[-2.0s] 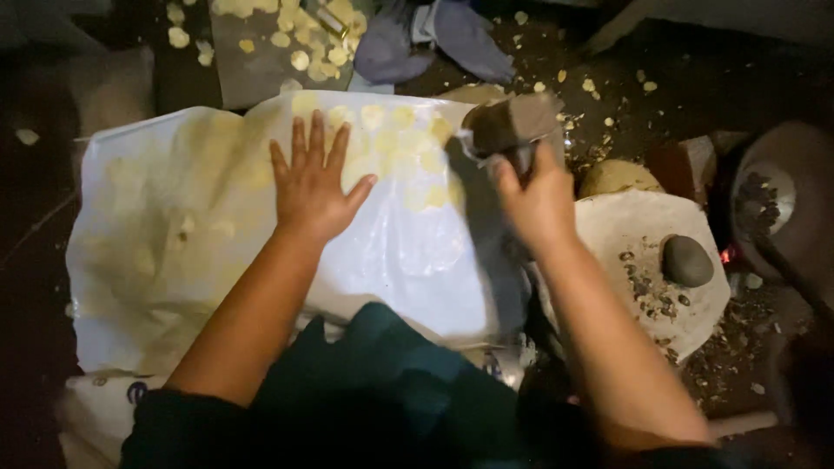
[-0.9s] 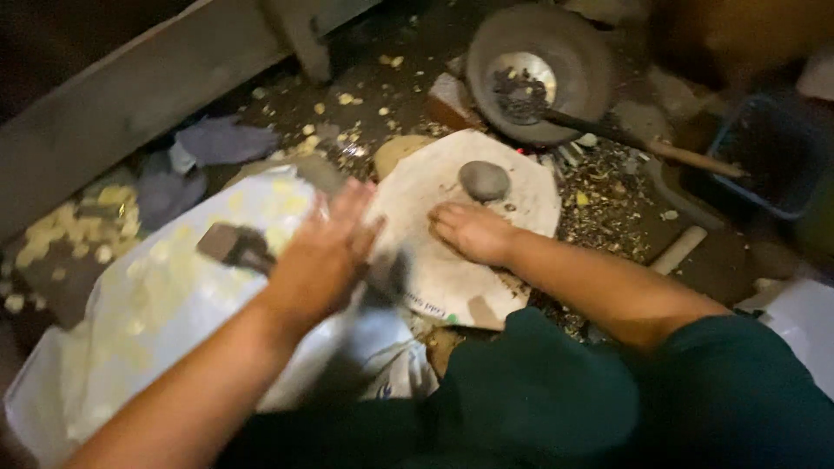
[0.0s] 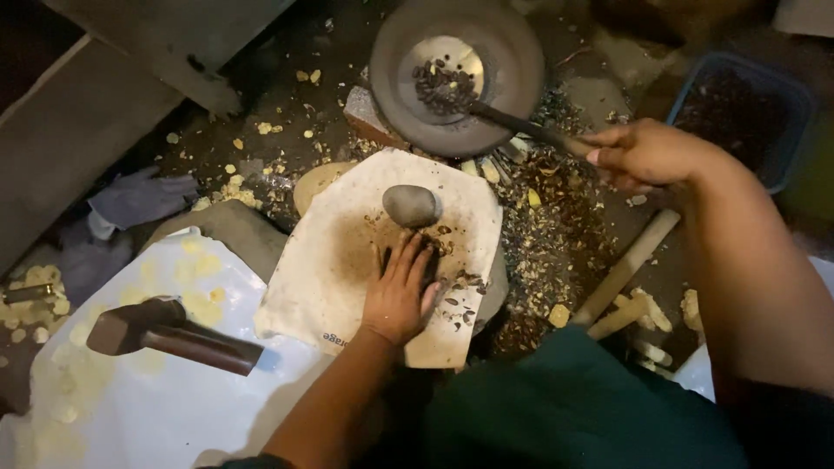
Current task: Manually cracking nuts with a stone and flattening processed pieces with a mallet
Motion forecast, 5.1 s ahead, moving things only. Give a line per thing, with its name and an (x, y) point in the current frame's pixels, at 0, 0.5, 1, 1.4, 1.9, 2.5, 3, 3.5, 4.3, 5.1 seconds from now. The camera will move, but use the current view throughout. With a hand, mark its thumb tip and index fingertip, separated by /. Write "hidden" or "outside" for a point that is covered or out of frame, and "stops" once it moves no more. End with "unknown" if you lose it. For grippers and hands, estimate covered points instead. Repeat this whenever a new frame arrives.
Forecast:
round grey stone: (410, 205) (410, 205) (410, 205) (410, 205) (410, 205) (395, 204) (420, 235) (383, 244) (394, 237) (379, 227)
handful of roasted nuts: hidden hidden hidden hidden (422, 85) (375, 251) (359, 264) (357, 273) (347, 272) (335, 269)
left hand: (440, 283)/(426, 245) (439, 282)/(426, 250) (438, 283)/(423, 248) (483, 334)/(486, 294) (393, 256)/(390, 223) (377, 243)/(377, 240) (370, 272)/(360, 251) (367, 274)/(355, 256) (361, 268)/(345, 254) (343, 270)/(337, 265)
right hand: (596, 160)/(580, 144) (599, 155)/(581, 142) (609, 166)/(590, 145) (455, 101)/(457, 84) (437, 107)/(434, 92) (403, 234)/(378, 200) (417, 258)/(410, 224) (376, 259)/(369, 228) (395, 259)/(392, 230) (378, 242)/(374, 215)

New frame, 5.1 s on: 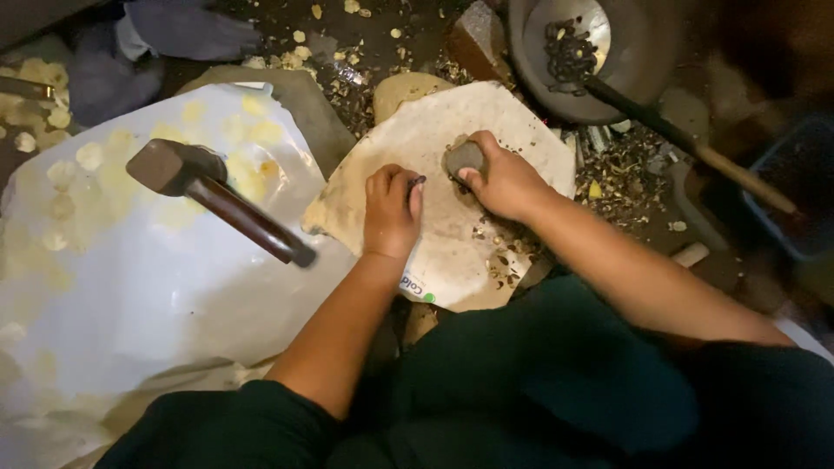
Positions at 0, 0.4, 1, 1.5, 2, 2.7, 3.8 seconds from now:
round grey stone: (464, 160) (449, 178) (446, 157) (475, 173) (463, 190) (437, 156) (25, 266)
handful of roasted nuts: (417, 182) (429, 179) (411, 187) (448, 176) (443, 188) (443, 188) (401, 189)
left hand: (421, 187)/(419, 180) (431, 182)/(421, 169) (419, 190)/(414, 182) (440, 171)/(435, 162) (417, 188)/(408, 159) (429, 189)/(415, 153) (392, 160)/(403, 172)
right hand: (465, 174)/(470, 145) (455, 195)/(456, 164) (453, 175)/(452, 137) (483, 197)/(491, 167) (466, 205)/(469, 179) (447, 168)/(454, 139) (436, 211)/(439, 201)

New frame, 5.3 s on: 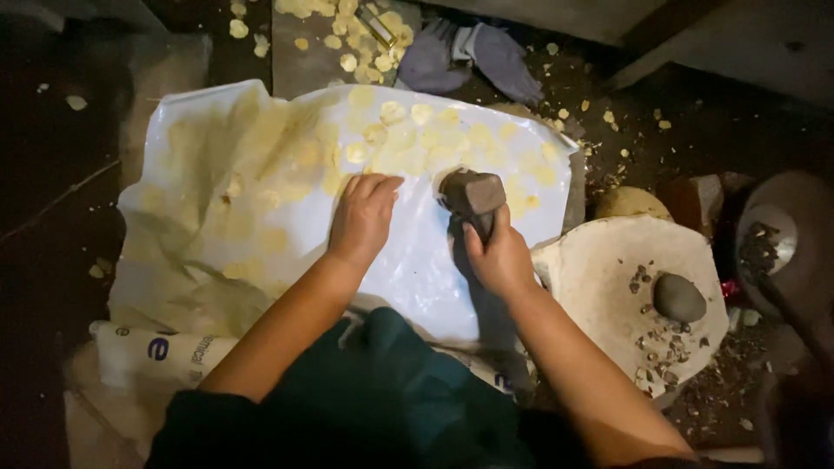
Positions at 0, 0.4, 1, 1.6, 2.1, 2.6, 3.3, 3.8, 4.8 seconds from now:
mallet with dark wooden handle: (477, 205) (512, 150) (434, 193) (428, 178) (415, 200) (427, 170) (406, 202) (414, 212) (452, 265)
large white plastic sheet: (341, 208) (305, 207) (311, 232) (311, 232) (311, 232) (310, 232) (342, 221) (346, 219) (469, 204)
left hand: (397, 195)/(404, 180) (391, 200)/(394, 151) (403, 244)/(389, 205) (375, 217)/(373, 213) (354, 222)/(355, 214) (365, 219)/(348, 182) (342, 209)/(325, 176) (348, 216)/(319, 174) (498, 255)/(548, 178)
right hand: (464, 227)/(488, 217) (478, 195)/(496, 179) (427, 221)/(456, 199) (421, 206)/(446, 201) (416, 229)/(440, 216) (419, 219)/(421, 204) (406, 232)/(431, 216) (413, 242)/(437, 234) (641, 370)/(661, 337)

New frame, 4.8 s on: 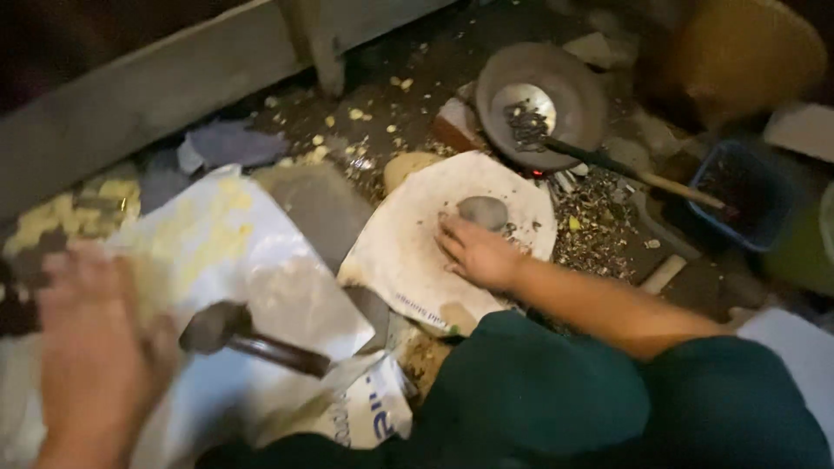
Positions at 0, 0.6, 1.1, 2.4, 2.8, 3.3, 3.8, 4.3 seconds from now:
long-handled perforated metal ladle: (586, 156) (606, 148) (630, 146) (592, 161) stops
handful of roasted nuts: hidden hidden hidden (533, 112) (530, 118) (456, 234) (458, 226) (451, 227)
left hand: (162, 325)/(115, 258) (481, 235)/(459, 200) (485, 239)/(476, 207) (507, 262)/(525, 243) (463, 175)/(473, 174) (460, 236)/(458, 226) (464, 231)/(457, 223) (455, 231)/(453, 226)
right hand: (450, 267)/(438, 232) (668, 182)/(658, 170) (706, 174)/(696, 168) (534, 125)/(538, 104) (540, 135)/(538, 122) (486, 228)/(480, 191) (483, 221)/(483, 193) (479, 217)/(482, 197)

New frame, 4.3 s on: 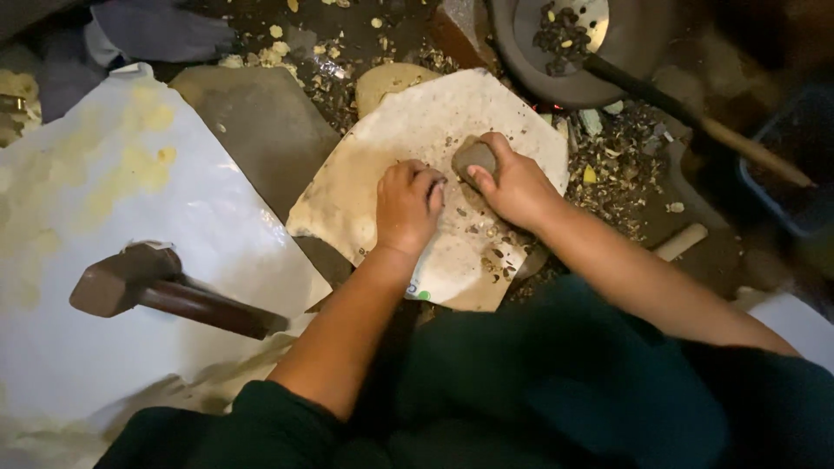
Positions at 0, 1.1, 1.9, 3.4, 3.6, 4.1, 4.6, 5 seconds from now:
round grey stone: (474, 160) (455, 171) (449, 152) (446, 155) (429, 168) (438, 172) (432, 150) (425, 167)
handful of roasted nuts: (438, 184) (432, 176) (411, 180) (425, 184) (406, 183) (416, 179) (399, 185) (405, 174)
left hand: (442, 189)/(440, 182) (433, 180)/(426, 174) (416, 186)/(409, 178) (432, 185)/(424, 172) (409, 197)/(408, 173) (422, 180)/(413, 171) (399, 197)/(401, 179) (406, 177)/(404, 165)
right hand: (474, 174)/(482, 145) (458, 194)/(454, 162) (453, 167)/(455, 136) (455, 179)/(450, 137) (439, 188)/(427, 155) (445, 195)/(442, 162) (442, 170)/(439, 142) (432, 190)/(425, 153)

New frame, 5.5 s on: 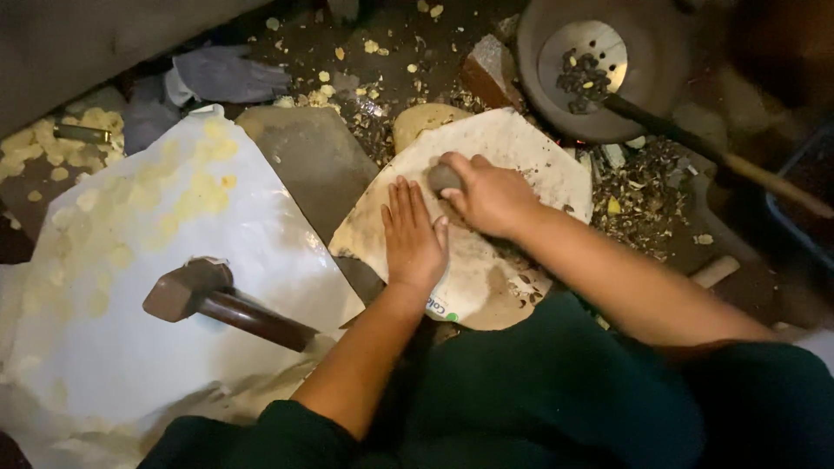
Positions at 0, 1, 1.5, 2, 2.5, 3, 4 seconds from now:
round grey stone: (446, 179) (492, 165) (492, 165) (492, 165) (492, 165) (492, 165) (505, 172)
handful of roasted nuts: (441, 201) (456, 209) (461, 209) (446, 209) (444, 216) (464, 222) (450, 228)
left hand: (444, 219)/(415, 184) (445, 217)/(439, 204) (445, 197)/(448, 195) (438, 212)/(442, 204) (444, 197)/(454, 205) (442, 204)/(456, 208) (435, 220)/(438, 213)
right hand: (450, 194)/(443, 160) (477, 224)/(480, 209) (476, 225)/(473, 211) (471, 234)/(468, 222) (498, 223)/(492, 217) (484, 220)/(467, 203) (499, 195)/(492, 158)

